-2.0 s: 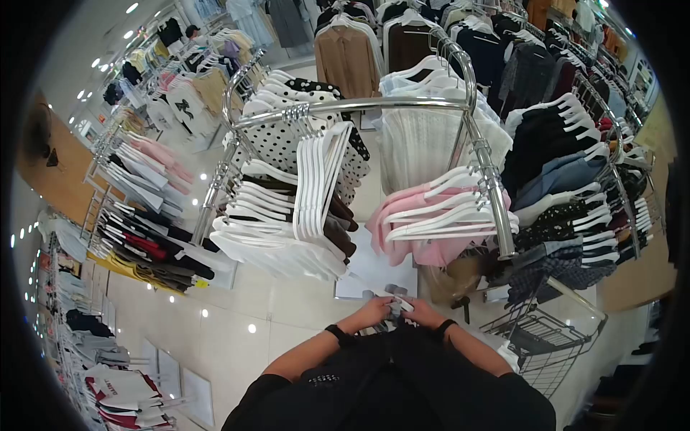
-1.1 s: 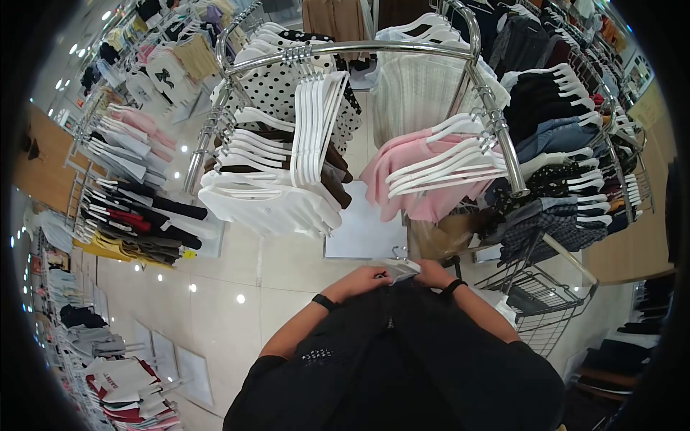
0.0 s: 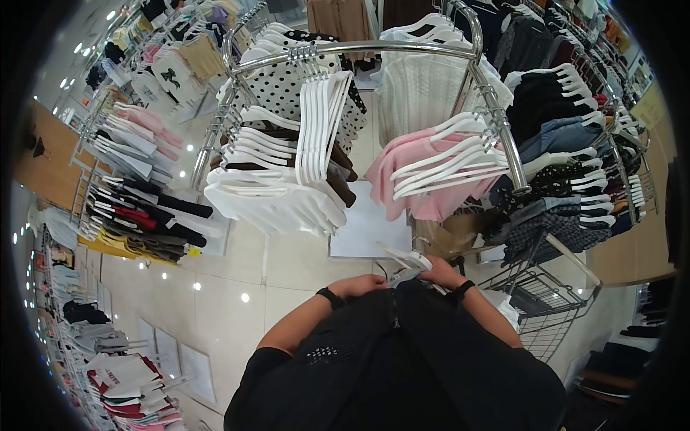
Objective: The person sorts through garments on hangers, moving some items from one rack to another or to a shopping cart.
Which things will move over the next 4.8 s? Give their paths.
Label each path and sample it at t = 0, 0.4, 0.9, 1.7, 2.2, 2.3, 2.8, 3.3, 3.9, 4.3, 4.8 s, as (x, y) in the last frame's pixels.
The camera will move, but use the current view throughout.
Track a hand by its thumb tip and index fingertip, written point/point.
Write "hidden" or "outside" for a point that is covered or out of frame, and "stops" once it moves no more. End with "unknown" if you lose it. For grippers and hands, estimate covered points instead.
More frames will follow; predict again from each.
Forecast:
gray garment: (400, 277) (388, 281) (395, 270) (376, 249) (393, 252) (388, 250) (399, 252) (402, 255) (394, 258) (402, 261) (406, 258)
white hanger: (409, 259) (412, 270) (421, 252) (404, 218) (382, 225) (386, 227) (403, 235) (407, 238) (406, 248) (405, 250) (420, 239)
left hand: (387, 286)/(385, 290) (369, 293)/(372, 295) (374, 259)/(377, 262) (360, 222)/(371, 219) (360, 203)/(363, 218) (351, 200)/(352, 216) (336, 207)/(330, 214) (348, 219)/(343, 222) (353, 227)/(347, 229) (356, 231)/(351, 233) (354, 228)/(357, 234)
right hand: (419, 275)/(418, 264) (428, 286)/(425, 274) (432, 266)/(434, 263) (504, 233)/(477, 235) (476, 221)/(450, 225) (470, 224)/(447, 230) (472, 228)/(462, 236) (469, 231)/(463, 239) (455, 251)/(453, 253) (451, 250)/(450, 255) (481, 238)/(466, 248)

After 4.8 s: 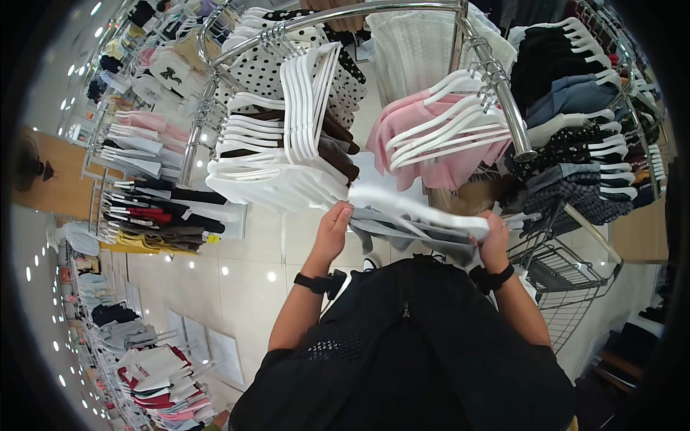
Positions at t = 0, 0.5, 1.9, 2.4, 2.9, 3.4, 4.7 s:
gray garment: (404, 234) (404, 247) (334, 249) (283, 275) (283, 264) (331, 219) (362, 209)
white hanger: (420, 212) (416, 223) (341, 240) (309, 252) (313, 230) (318, 163) hidden
bunch of five white hangers: (307, 102) (307, 102) (307, 102) (304, 103) (362, 92) (346, 78) (346, 78)
left hand: (348, 205)/(353, 210) (374, 222)/(379, 218) (338, 270)/(336, 271) (305, 287)/(309, 285) (304, 272)/(306, 274) (314, 204)/(320, 204) (339, 189)/(343, 193)
right hand: (487, 211)/(471, 221) (525, 217)/(494, 225) (339, 162)/(342, 144) (277, 92)/(301, 73) (350, 85)/(368, 72) (397, 207)/(397, 198) (495, 122)/(494, 110)

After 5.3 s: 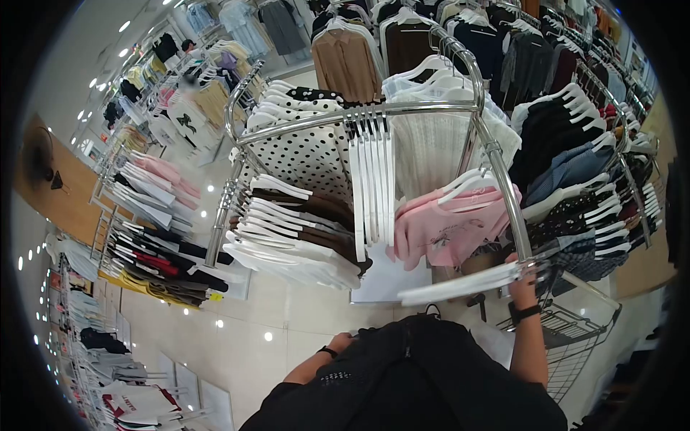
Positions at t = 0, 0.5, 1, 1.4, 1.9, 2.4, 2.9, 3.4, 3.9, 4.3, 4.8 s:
gray garment: hidden hidden (353, 335) (350, 339) (347, 345) (343, 350) (338, 344) (343, 350) (341, 350) (392, 301) (377, 301)
bunch of three white hangers: (464, 284) (372, 323) (337, 244) (326, 230) (326, 212) (330, 208) (330, 207) (328, 196) stops
left hand: (356, 336)/(352, 337) (353, 342)/(354, 339) (349, 352)/(347, 354) (347, 350)/(346, 351) (346, 362)/(346, 363) (347, 356)/(346, 357) (347, 355)/(346, 355) (343, 354)/(338, 355) (350, 340)/(349, 343) (393, 307)/(395, 308) (365, 295)/(368, 298)
right hand: (507, 266)/(509, 260) (414, 330)/(409, 314) (394, 306)/(383, 288) (314, 205)/(319, 203) (310, 181)/(318, 184) (312, 176)/(316, 178) (319, 164)/(318, 174) (376, 248)/(375, 244) (460, 329)/(463, 334) (405, 300)/(403, 290) (382, 308)/(381, 299)

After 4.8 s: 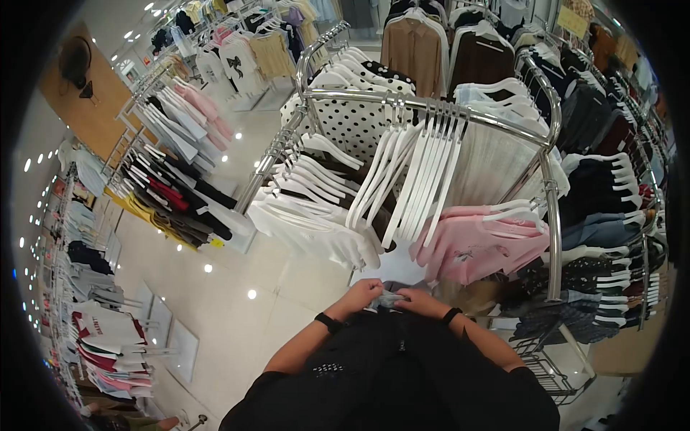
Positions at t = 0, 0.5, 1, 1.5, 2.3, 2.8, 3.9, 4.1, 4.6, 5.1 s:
gray garment: (390, 296) (376, 309) (395, 341) (409, 347) (416, 354) (421, 351) (378, 329) (354, 309) (342, 282) (353, 288)
left hand: (381, 287)/(383, 290) (372, 300)/(374, 302) (369, 338)/(374, 334) (372, 345)/(377, 341) (384, 348)/(384, 344) (389, 347)/(387, 343) (350, 306)/(361, 305) (331, 291)/(344, 289) (329, 270)/(341, 268) (341, 270)/(350, 271)
right hand: (394, 304)/(393, 295) (382, 308)/(384, 302) (424, 340)/(421, 335) (435, 346)/(434, 342) (447, 356)/(445, 355) (451, 348)/(449, 345) (437, 350)/(438, 353) (429, 358)/(435, 362) (424, 347)/(425, 351) (428, 332)/(430, 336)

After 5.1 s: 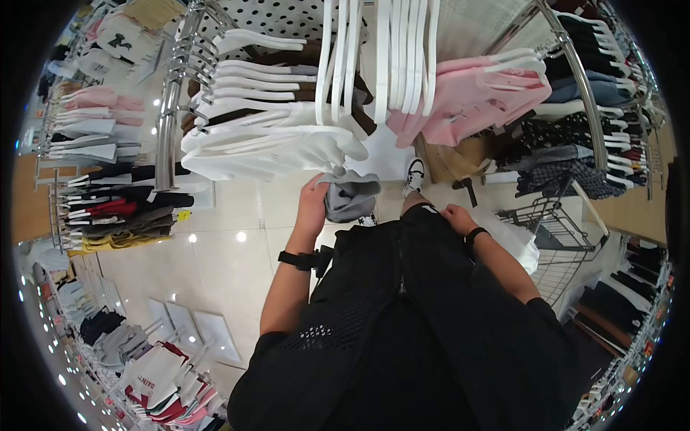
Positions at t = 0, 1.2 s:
gray garment: (350, 196) (379, 159)
white hanger: (431, 58) (444, 38)
left hand: (328, 180)/(339, 177) (361, 150)/(368, 146)
right hand: (441, 210)/(445, 214) (448, 54)/(444, 50)

